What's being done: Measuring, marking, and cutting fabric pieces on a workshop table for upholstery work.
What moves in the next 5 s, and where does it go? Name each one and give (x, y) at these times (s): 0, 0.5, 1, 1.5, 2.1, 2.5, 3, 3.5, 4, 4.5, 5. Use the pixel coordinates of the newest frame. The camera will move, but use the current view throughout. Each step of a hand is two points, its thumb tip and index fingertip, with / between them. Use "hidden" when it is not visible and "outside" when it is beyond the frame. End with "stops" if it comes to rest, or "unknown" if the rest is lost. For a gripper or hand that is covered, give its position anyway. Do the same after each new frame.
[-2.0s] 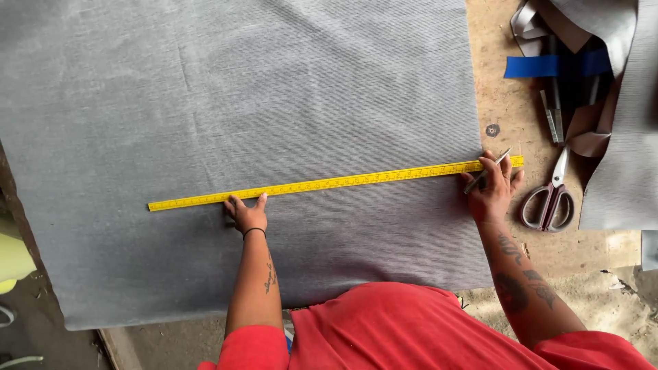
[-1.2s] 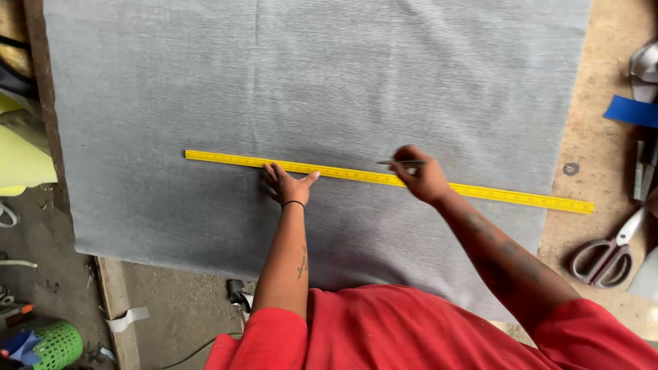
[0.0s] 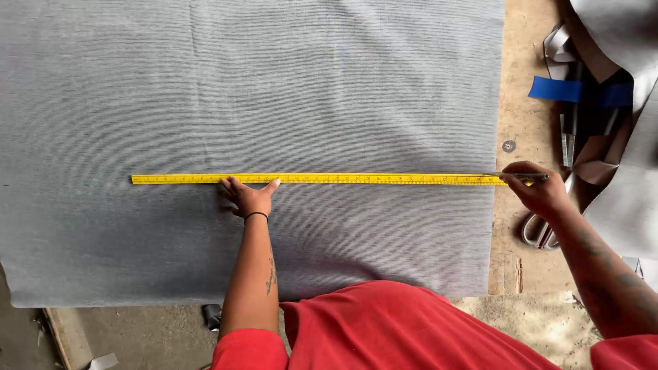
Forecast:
yellow ruler: (333, 179) (333, 178) (332, 179) (331, 180) (336, 181) (327, 181) (300, 205) (227, 211) (191, 203) (149, 195) (150, 193)
silver pen: (520, 176) (348, 169) (372, 169) (506, 173) (301, 167) (552, 174) (409, 205) (335, 198) (299, 194) (308, 190) (310, 193)
left hand: (277, 180)/(226, 178) (278, 181)/(229, 179) (280, 182)/(231, 180) (276, 181)/(225, 180) (279, 182)/(230, 180) (276, 183)/(227, 180) (248, 203)/(202, 199) (169, 220)/(123, 221) (143, 208)/(99, 211) (96, 197)/(57, 201) (101, 196)/(59, 199)
right hand: (501, 176)/(502, 174) (340, 173)/(337, 168) (364, 169)/(362, 164) (482, 175)/(484, 172) (297, 172)/(293, 166) (530, 174)/(533, 166) (396, 215)/(397, 202) (323, 216)/(324, 200) (288, 206)/(289, 193) (294, 190)/(298, 184) (298, 191)/(298, 185)

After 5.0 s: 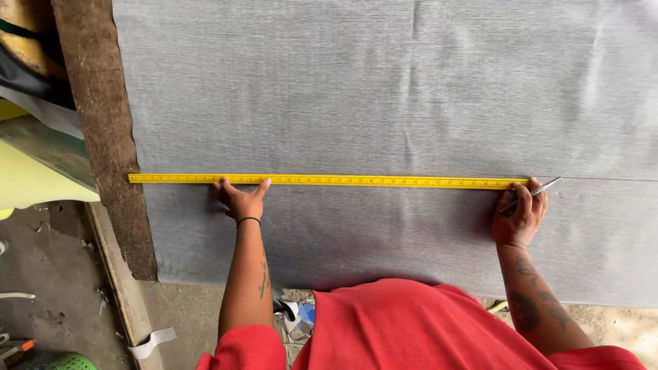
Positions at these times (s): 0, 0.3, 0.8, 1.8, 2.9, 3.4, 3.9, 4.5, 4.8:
silver pen: (533, 194) (535, 194) (532, 194) (548, 200) (428, 174) (504, 174) (321, 171) (555, 177) (495, 168)
right hand: (509, 191)/(514, 184) (514, 192)/(515, 184) (511, 194)/(517, 181) (528, 195)/(536, 184) (425, 180)/(418, 168) (493, 177)/(493, 173) (317, 174)/(311, 168) (532, 181)/(530, 175) (482, 171)/(481, 171)

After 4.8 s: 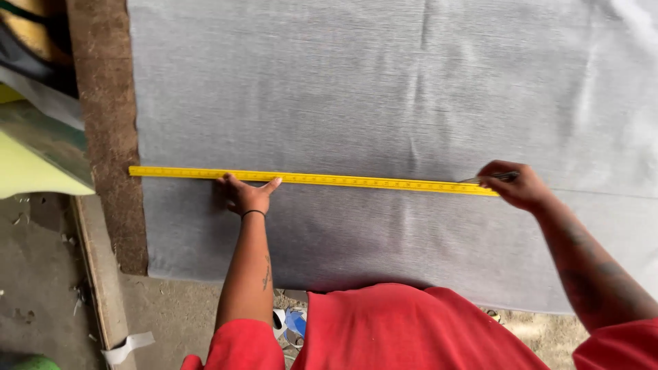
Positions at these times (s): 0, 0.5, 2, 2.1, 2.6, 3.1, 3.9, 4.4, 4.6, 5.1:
yellow ruler: (329, 180) (329, 178) (257, 196) (239, 182) (231, 174) (235, 177) stops
silver pen: (491, 178) (308, 159) (397, 202) (382, 194) (374, 192) stops
left hand: (278, 178)/(224, 174) (281, 178)/(227, 173) (200, 192)/(159, 189) (188, 180)/(146, 176) (183, 171)/(138, 165) (188, 177)/(141, 169) (188, 178)/(143, 172) stops
right hand: (479, 180)/(479, 181) (306, 164)/(305, 164) (379, 213)/(387, 201) (364, 207)/(372, 196) (356, 202)/(363, 189) stops

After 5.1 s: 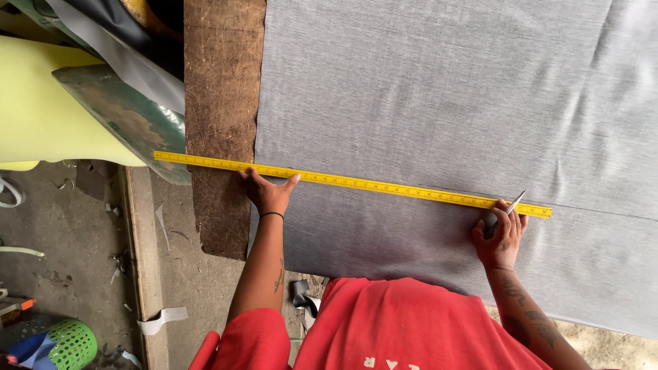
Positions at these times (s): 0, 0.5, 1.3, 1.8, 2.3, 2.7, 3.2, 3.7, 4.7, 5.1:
yellow ruler: (350, 183) (352, 182) (354, 181) (350, 181) (347, 178) (347, 177) (338, 175) (319, 172) (336, 175) (339, 176)
silver pen: (509, 211) (507, 212) (509, 208) (488, 186) (476, 187) (413, 182) (327, 151) (239, 143) (321, 153) (278, 148)
right hand: (480, 221)/(495, 209) (479, 221)/(493, 208) (479, 221)/(497, 205) (475, 184)/(476, 185) (459, 187)/(457, 183) (401, 185)/(398, 178) (321, 156)/(323, 160) (242, 152)/(250, 148) (318, 159)/(325, 159) (273, 156)/(272, 152)

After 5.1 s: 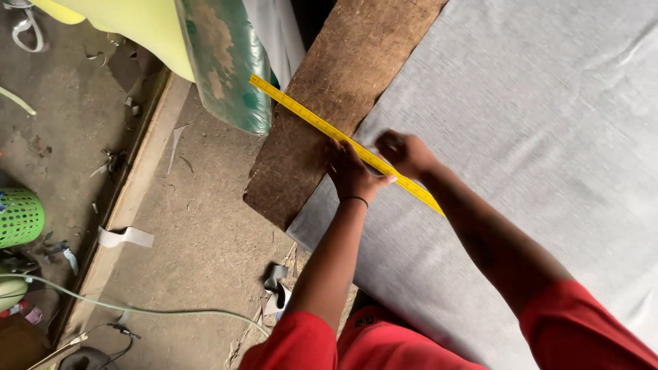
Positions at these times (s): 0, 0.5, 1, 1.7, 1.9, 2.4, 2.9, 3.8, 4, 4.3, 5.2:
yellow ruler: (432, 202) (448, 223) outside outside outside outside outside outside stops
silver pen: (389, 145) (610, 319) outside outside outside outside outside outside outside outside outside
large gray fabric sheet: (529, 170) (529, 170) (529, 170) (529, 170) (529, 170) (529, 170) (529, 170) outside outside hidden hidden
left hand: (392, 181)/(345, 140) (395, 186)/(344, 148) (410, 283)/(368, 246) (450, 264)/(433, 226) (451, 231)/(433, 198) (522, 361)/(523, 331) outside/(574, 338) (624, 301)/(586, 267) (620, 291)/(584, 258) (605, 360)/(585, 328) outside
right hand: (380, 150)/(378, 145) (586, 312)/(585, 302) outside outside outside outside outside outside outside outside outside

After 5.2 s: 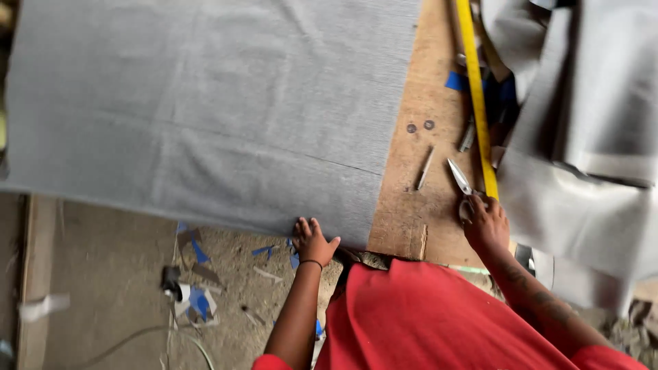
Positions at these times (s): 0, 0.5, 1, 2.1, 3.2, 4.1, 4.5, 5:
scissors with maroon handles: (470, 195) (472, 201) (426, 185) (419, 182) (407, 181) (396, 179) (394, 181) (383, 178)
left hand: (338, 237)/(311, 218) (338, 237)/(315, 224) (358, 238)/(334, 218) stops
right hand: (466, 218)/(472, 194) (475, 209)/(471, 198) (426, 196)/(422, 184) (413, 189)/(414, 185) (397, 188)/(400, 181) (386, 187)/(390, 180) (384, 188)/(388, 181) (374, 185)/(378, 179)

